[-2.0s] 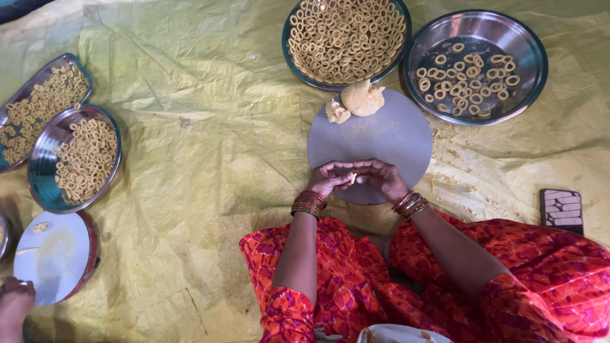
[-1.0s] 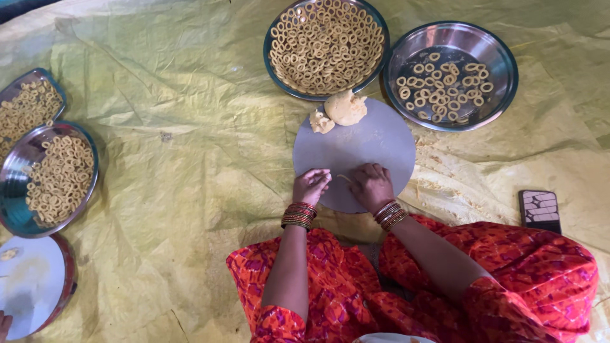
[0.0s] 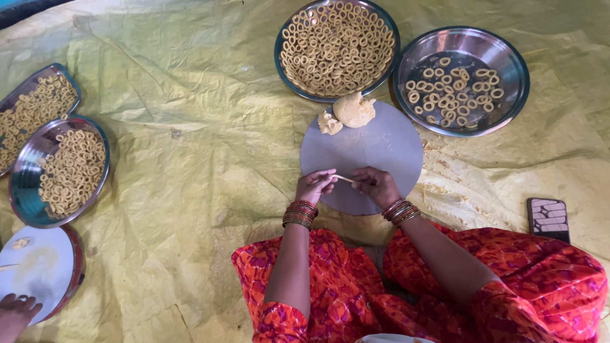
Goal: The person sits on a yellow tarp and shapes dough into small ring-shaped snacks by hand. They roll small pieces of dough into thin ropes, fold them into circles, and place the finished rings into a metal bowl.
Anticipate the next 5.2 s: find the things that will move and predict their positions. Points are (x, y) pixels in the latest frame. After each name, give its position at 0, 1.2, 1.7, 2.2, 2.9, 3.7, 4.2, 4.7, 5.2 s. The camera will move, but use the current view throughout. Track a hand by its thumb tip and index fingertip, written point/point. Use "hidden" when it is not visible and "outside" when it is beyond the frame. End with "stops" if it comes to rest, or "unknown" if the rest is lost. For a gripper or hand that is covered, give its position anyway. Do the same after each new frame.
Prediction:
thin dough rope: (344, 178) (345, 184) (341, 183) (366, 170) (366, 170) (366, 170) (357, 176) (347, 185) (341, 178)
left hand: (330, 177)/(333, 170) (341, 184)/(343, 182) (340, 181)/(342, 175) (346, 185)/(346, 173) (343, 185)/(343, 175) (335, 176)/(333, 170) (338, 181)/(338, 175) (338, 181)/(340, 175) (335, 177)/(337, 171)
right hand: (354, 185)/(353, 173) (351, 185)/(348, 181) (356, 180)/(352, 170) (355, 192)/(347, 179) (351, 193)/(346, 186) (364, 179)/(370, 161) (360, 176)/(361, 173) (352, 180)/(348, 168) (357, 183)/(351, 174)

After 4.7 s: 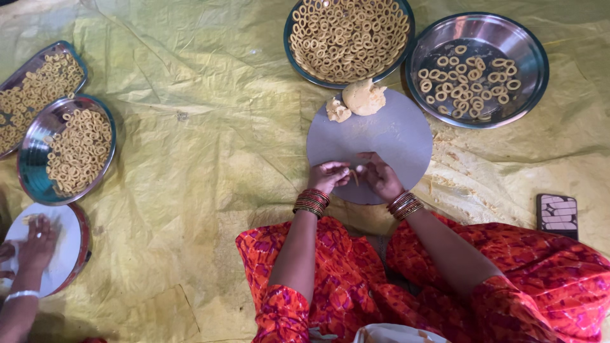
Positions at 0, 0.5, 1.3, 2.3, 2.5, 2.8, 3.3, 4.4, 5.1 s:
thin dough rope: (355, 175) (349, 168) (350, 175) (353, 173) (352, 173) (365, 162) hidden hidden hidden
left hand: (345, 170)/(348, 165) (343, 166)/(344, 161) (343, 177)/(350, 164) (346, 169)/(351, 161) (346, 171)/(350, 162) (346, 168)/(348, 161) (355, 191)/(346, 161) (348, 195)/(342, 152) (346, 194)/(341, 152)
right hand: (360, 170)/(356, 158) (365, 173)/(359, 164) (356, 177)/(358, 174) (361, 172)/(354, 173) (364, 173)/(356, 169) (383, 168)/(371, 158) (425, 137)/(444, 113) (496, 90)/(504, 88) (461, 99)/(461, 94)

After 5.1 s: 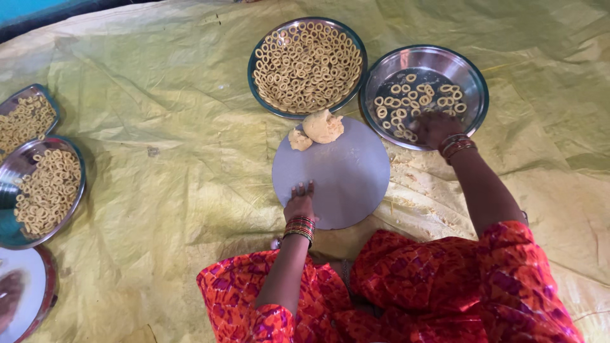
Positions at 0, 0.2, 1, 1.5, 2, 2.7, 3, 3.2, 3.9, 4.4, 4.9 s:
small lump of dough: (299, 140) (299, 140) (299, 140) (299, 140) (299, 140) (299, 140) (299, 140) (299, 140) (333, 181) hidden hidden
left hand: (317, 220)/(311, 180) (318, 220)/(311, 180) (313, 197)/(314, 179) (347, 261)/(340, 261) (373, 259)/(368, 259) (303, 201)/(297, 206) (283, 176)/(283, 173) (285, 173)/(281, 166) (297, 189)/(294, 177) (307, 202)/(302, 187) (307, 208)/(304, 186)
right hand: (415, 127)/(416, 121) (438, 129)/(441, 129) (356, 218)/(331, 188) (349, 199)/(332, 176) (351, 216)/(331, 176) (347, 216)/(339, 176) (342, 206)/(336, 175) (308, 175)/(302, 149) (333, 191)/(333, 166) (326, 155)/(350, 136) (336, 135)/(367, 117)

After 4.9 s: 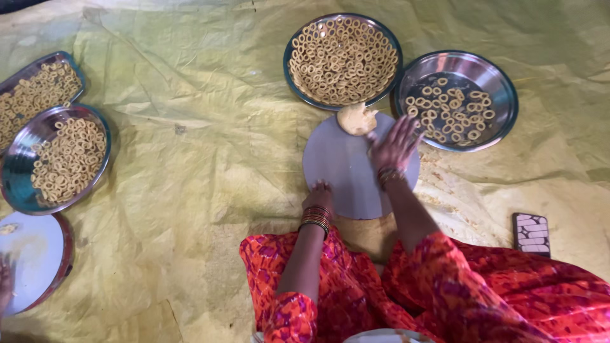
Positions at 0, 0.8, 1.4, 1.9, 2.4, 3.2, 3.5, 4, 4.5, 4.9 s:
small lump of dough: hidden (372, 190) (353, 193) (358, 190) (365, 185) (381, 184) (383, 177) (385, 165) (389, 183) (392, 199)
short thick dough piece: hidden hidden hidden hidden (336, 172) (387, 108) (382, 117) stops
left hand: (329, 202)/(327, 180) (338, 212)/(319, 172) (362, 193)/(354, 188) (358, 192)/(354, 192) (342, 172)/(341, 170) (351, 178)/(342, 171) (338, 179)/(335, 170) (327, 192)/(326, 169) (333, 182)/(325, 171) (333, 183)/(327, 172)
right hand: (372, 130)/(404, 116) (374, 205)/(385, 184) (362, 200)/(365, 192) (371, 196)/(368, 182) (361, 190)/(376, 165) (383, 112)/(400, 95) (355, 168)/(384, 149) (381, 131)/(423, 117) (358, 209)/(355, 190) (350, 203)/(368, 175)

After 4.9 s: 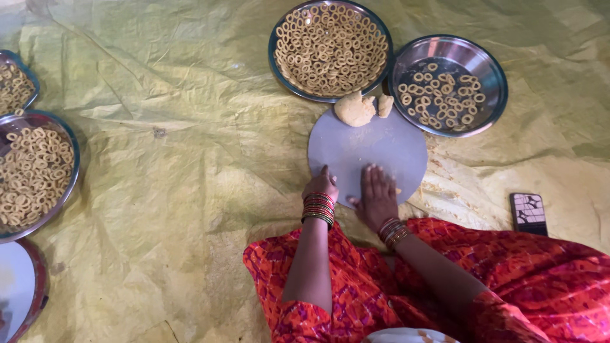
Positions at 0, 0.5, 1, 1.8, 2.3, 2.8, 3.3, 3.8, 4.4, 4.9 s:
small lump of dough: (396, 191) (383, 146) (361, 185) (382, 189) (369, 195) (399, 172) (353, 177) (368, 176) hidden hidden
slender dough strip: hidden hidden hidden hidden hidden (346, 190) (362, 151) (380, 111) (381, 116) (381, 116)
left hand: (334, 179)/(325, 167) (330, 182)/(327, 172) (329, 185)/(328, 170) (329, 183)/(322, 164) (363, 185)/(361, 165) (355, 188)/(354, 187) (351, 170)/(351, 161) (345, 165)/(346, 160) (341, 166)/(342, 160) (341, 166)/(340, 160)
right hand: (353, 198)/(370, 168) (383, 123)/(419, 101) (345, 205)/(369, 177) (333, 177)/(353, 150) (379, 204)/(378, 190) (398, 176)/(397, 167) (359, 189)/(356, 171) (381, 128)/(385, 112) (370, 192)/(375, 174) (394, 116)/(435, 101)

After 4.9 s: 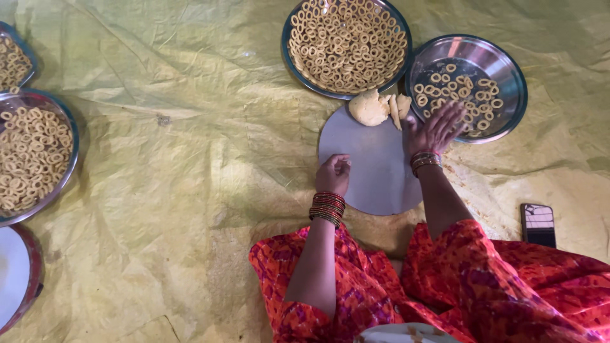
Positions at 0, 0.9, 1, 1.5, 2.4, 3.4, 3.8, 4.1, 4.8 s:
small lump of dough: hidden (397, 151) hidden hidden hidden (390, 195) (402, 178) (392, 192) (379, 184)
right hand: (406, 114)/(449, 102) (395, 135)/(431, 117) (386, 149)/(420, 131) (393, 140)/(429, 124) (392, 152)/(429, 137) (346, 212)/(360, 180) (358, 154)/(387, 131) (350, 199)/(359, 167) (353, 194)/(374, 164)

